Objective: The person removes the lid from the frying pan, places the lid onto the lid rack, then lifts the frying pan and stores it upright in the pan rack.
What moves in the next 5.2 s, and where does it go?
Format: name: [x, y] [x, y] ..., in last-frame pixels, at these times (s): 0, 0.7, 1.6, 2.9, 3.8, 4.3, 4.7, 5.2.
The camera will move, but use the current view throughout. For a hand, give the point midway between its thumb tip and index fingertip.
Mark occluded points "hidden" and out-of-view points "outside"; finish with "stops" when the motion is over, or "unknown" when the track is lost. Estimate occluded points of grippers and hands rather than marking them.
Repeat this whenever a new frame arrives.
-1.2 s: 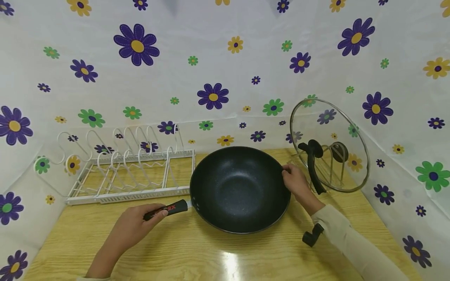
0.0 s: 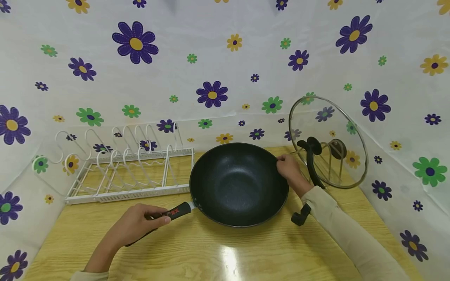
black frying pan: [238, 186] [238, 183] [239, 180] [235, 177] stops
left hand: [167, 210] [170, 216] [178, 223] [200, 235] [222, 238] [230, 237] [228, 235] [222, 218]
right hand: [267, 159] [263, 153] [257, 147] [243, 139] [233, 137] [230, 136] [230, 131] [236, 138]

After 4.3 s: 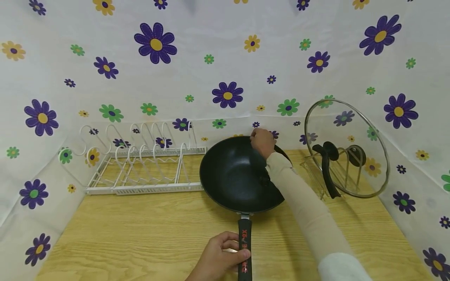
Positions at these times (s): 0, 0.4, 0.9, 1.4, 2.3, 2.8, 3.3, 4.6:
left hand: [239, 239] [238, 236] [233, 218] [242, 214] [249, 215] [251, 219] stops
right hand: [243, 137] [243, 132] [249, 140] [260, 183] [256, 239] [235, 252] [230, 246] [227, 240]

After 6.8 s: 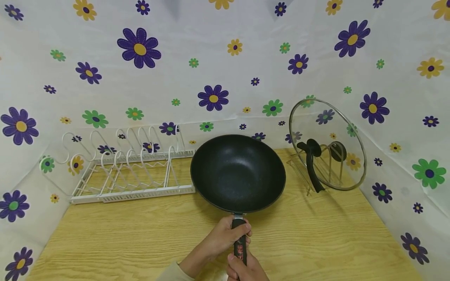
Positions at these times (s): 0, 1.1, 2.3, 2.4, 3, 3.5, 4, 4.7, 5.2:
black frying pan: [238, 175] [237, 166] [223, 153] [221, 151] [207, 140] [195, 134] [183, 130] [163, 119] [148, 110]
left hand: [242, 222] [241, 223] [234, 215] [233, 214] [224, 205] [215, 201] [205, 200] [191, 193] [179, 190]
right hand: [220, 245] [222, 248] [218, 247] [217, 246] [208, 240] [197, 236] [187, 237] [173, 233] [163, 228]

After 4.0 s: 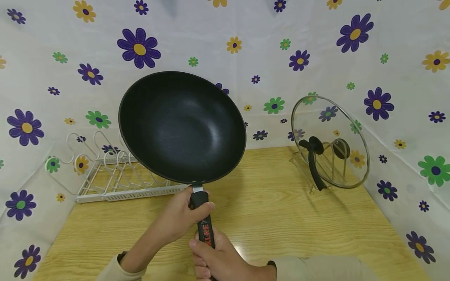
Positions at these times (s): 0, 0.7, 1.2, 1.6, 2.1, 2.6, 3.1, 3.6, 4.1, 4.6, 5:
black frying pan: [183, 130] [162, 118] [147, 110] [139, 103] [131, 102] [122, 102] [112, 96] [109, 95] [111, 95] [117, 96] [120, 99]
left hand: [205, 198] [192, 192] [180, 189] [171, 186] [160, 187] [153, 185] [147, 184] [142, 185] [140, 184] [137, 182] [136, 182]
right hand: [188, 235] [173, 232] [164, 227] [156, 226] [146, 229] [139, 229] [134, 227] [130, 226] [128, 225] [125, 222] [123, 222]

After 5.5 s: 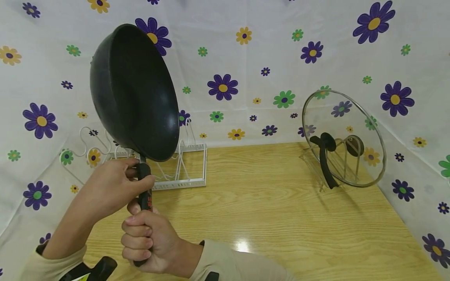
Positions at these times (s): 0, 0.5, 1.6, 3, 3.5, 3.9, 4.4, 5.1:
black frying pan: [134, 96] [142, 98] [151, 104] [155, 106] [155, 106] [157, 107] [158, 108] [160, 110]
left hand: [144, 177] [146, 176] [148, 175] [153, 175] [154, 175] stops
right hand: [133, 214] [136, 210] [138, 210] [141, 208] [142, 207] [143, 205] [145, 205] [146, 203]

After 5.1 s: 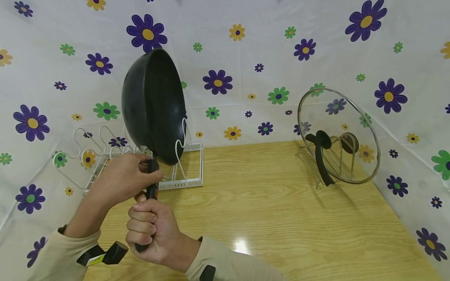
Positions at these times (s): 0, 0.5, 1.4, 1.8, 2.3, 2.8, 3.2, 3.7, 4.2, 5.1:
black frying pan: [154, 108] [155, 110] [157, 112] [158, 113] [159, 115] [160, 117] [161, 119] [161, 121] [162, 122] [164, 124]
left hand: [151, 174] [153, 174] [160, 172] [161, 173] [162, 173] [163, 173] [164, 175] [163, 176] [164, 178] [167, 177]
right hand: [141, 202] [142, 202] [144, 202] [145, 202] [146, 203] [148, 204] [150, 205] stops

